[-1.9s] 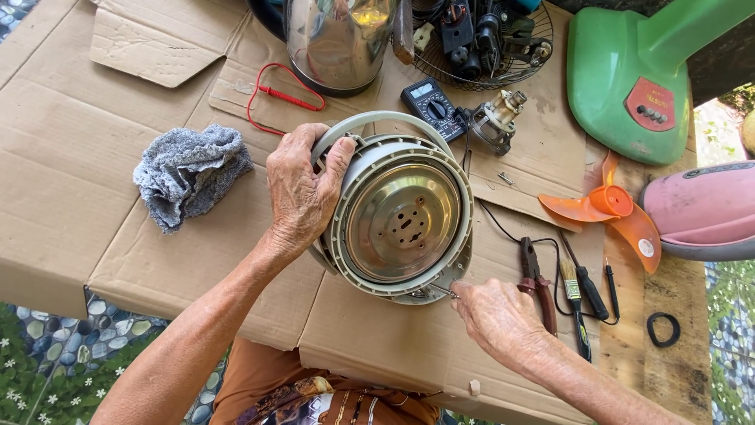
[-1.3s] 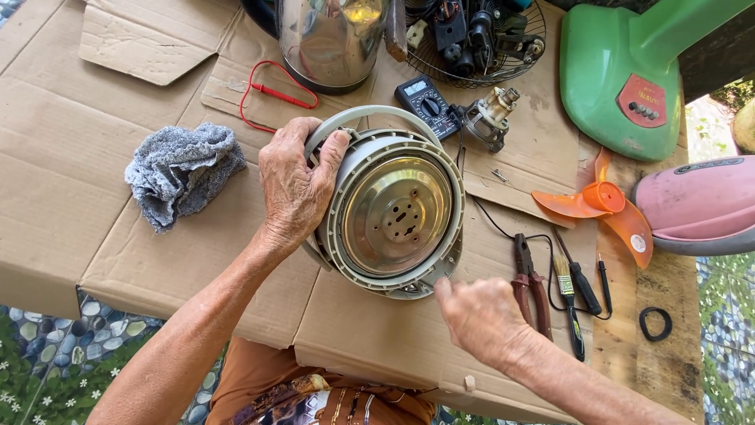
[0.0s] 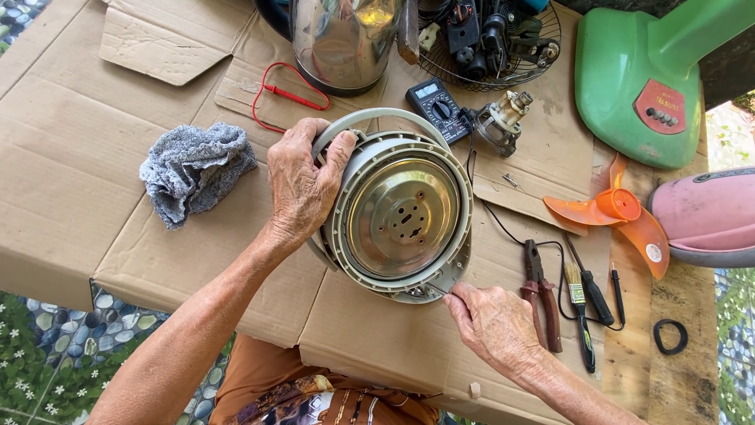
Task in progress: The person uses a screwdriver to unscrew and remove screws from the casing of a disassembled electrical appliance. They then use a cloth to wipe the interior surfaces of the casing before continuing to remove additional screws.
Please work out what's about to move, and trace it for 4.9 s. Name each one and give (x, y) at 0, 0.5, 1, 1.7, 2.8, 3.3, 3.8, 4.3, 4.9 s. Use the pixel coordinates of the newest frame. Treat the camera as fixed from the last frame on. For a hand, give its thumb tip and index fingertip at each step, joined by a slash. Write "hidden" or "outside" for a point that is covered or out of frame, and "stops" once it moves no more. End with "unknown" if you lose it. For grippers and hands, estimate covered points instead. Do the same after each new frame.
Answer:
metal-shaft screwdriver: (447, 294) (446, 294) (447, 294) (435, 291) (428, 293) (443, 293) (434, 288) (446, 292) (451, 297)
right hand: (451, 297)/(459, 305) (452, 298)/(458, 303) (451, 298)/(455, 302) (459, 297)/(452, 280) (461, 287)/(448, 278) (450, 300)/(462, 305) (468, 293)/(451, 283) (456, 314)/(457, 275) (451, 299)/(464, 321)

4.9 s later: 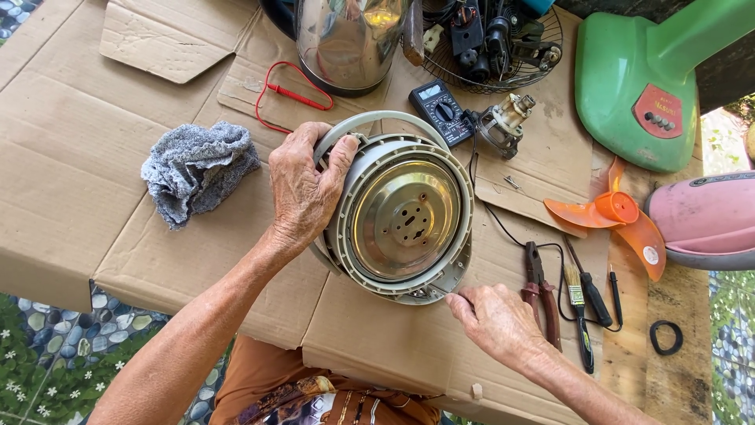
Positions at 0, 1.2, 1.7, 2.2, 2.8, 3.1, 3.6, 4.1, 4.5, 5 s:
metal-shaft screwdriver: (453, 296) (439, 296) (449, 300) (450, 296) (451, 294) (437, 292) (447, 288) (439, 276) (432, 285) (456, 293)
right hand: (454, 298)/(466, 321) (461, 303)/(461, 294) (456, 302)/(463, 306) (455, 297)/(463, 304) (453, 296)/(469, 297) (466, 292)/(459, 280) (454, 288)/(468, 304) (467, 283)/(463, 279) (467, 289)/(460, 284) (464, 300)/(471, 298)

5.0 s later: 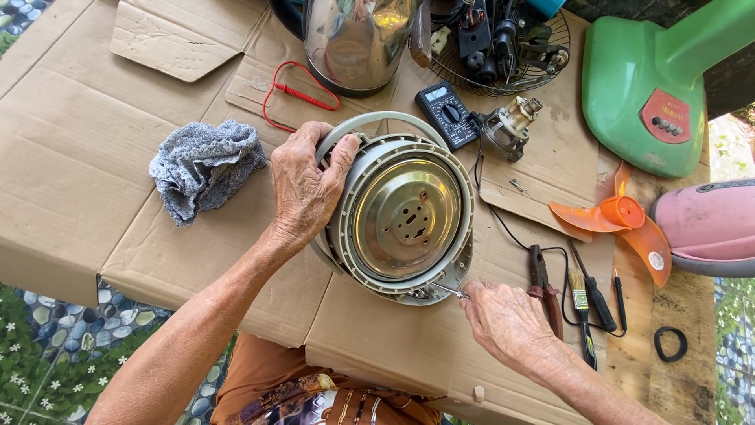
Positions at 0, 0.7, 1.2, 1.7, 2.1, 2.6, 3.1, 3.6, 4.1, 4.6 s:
metal-shaft screwdriver: (460, 294) (441, 291) (454, 289) (447, 287) (455, 301) (454, 307) (454, 306) (450, 300) (448, 297) (441, 302)
left hand: (352, 139)/(336, 140) (351, 140)/(336, 143) (349, 140)/(334, 143) (348, 140)/(333, 143) (346, 141)/(332, 144) (346, 140)/(332, 145) (347, 141)/(333, 145) (348, 142)/(333, 148) (345, 146)/(334, 151) (333, 149)/(323, 149)
right hand: (468, 302)/(475, 299) (473, 293)/(468, 274) (463, 294)/(472, 285) (465, 291)/(463, 275) (464, 307)/(462, 292) (460, 316)/(457, 301) (457, 317)/(454, 303) (463, 308)/(460, 290) (458, 306)/(459, 282) (449, 307)/(455, 307)

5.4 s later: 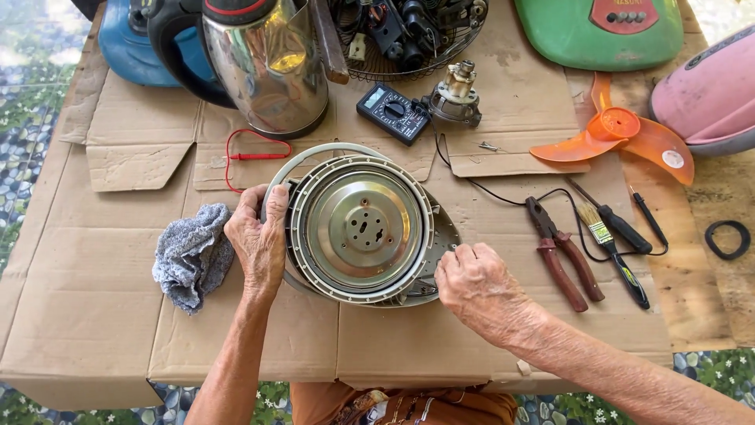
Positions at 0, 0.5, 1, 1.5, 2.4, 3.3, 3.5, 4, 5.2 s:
metal-shaft screwdriver: (434, 279) (454, 282) (453, 284) (447, 287) (447, 286) (443, 282) (437, 279) (412, 273) hidden
left hand: (281, 186)/(281, 192) (276, 188)/(275, 191) (280, 184)/(279, 187) (278, 184)/(279, 187) (279, 185)/(278, 188) (278, 183)/(279, 189) (277, 183)/(279, 188) (266, 193)/(263, 182) (433, 312)/(427, 277)
right hand: (461, 271)/(456, 269) (463, 286)/(474, 286) (462, 289)/(472, 290) (454, 292)/(469, 299) (456, 286)/(465, 298) (455, 283)/(470, 304) (449, 278)/(466, 295) (437, 294)/(446, 286) (395, 267)/(387, 243)

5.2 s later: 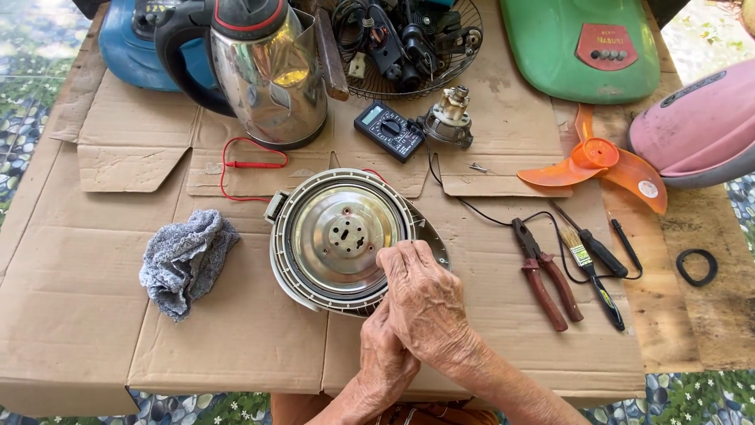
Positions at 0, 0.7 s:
left hand: (427, 326)/(421, 291) (420, 310)/(422, 288)
right hand: (388, 283)/(381, 259) (399, 300)/(418, 276)

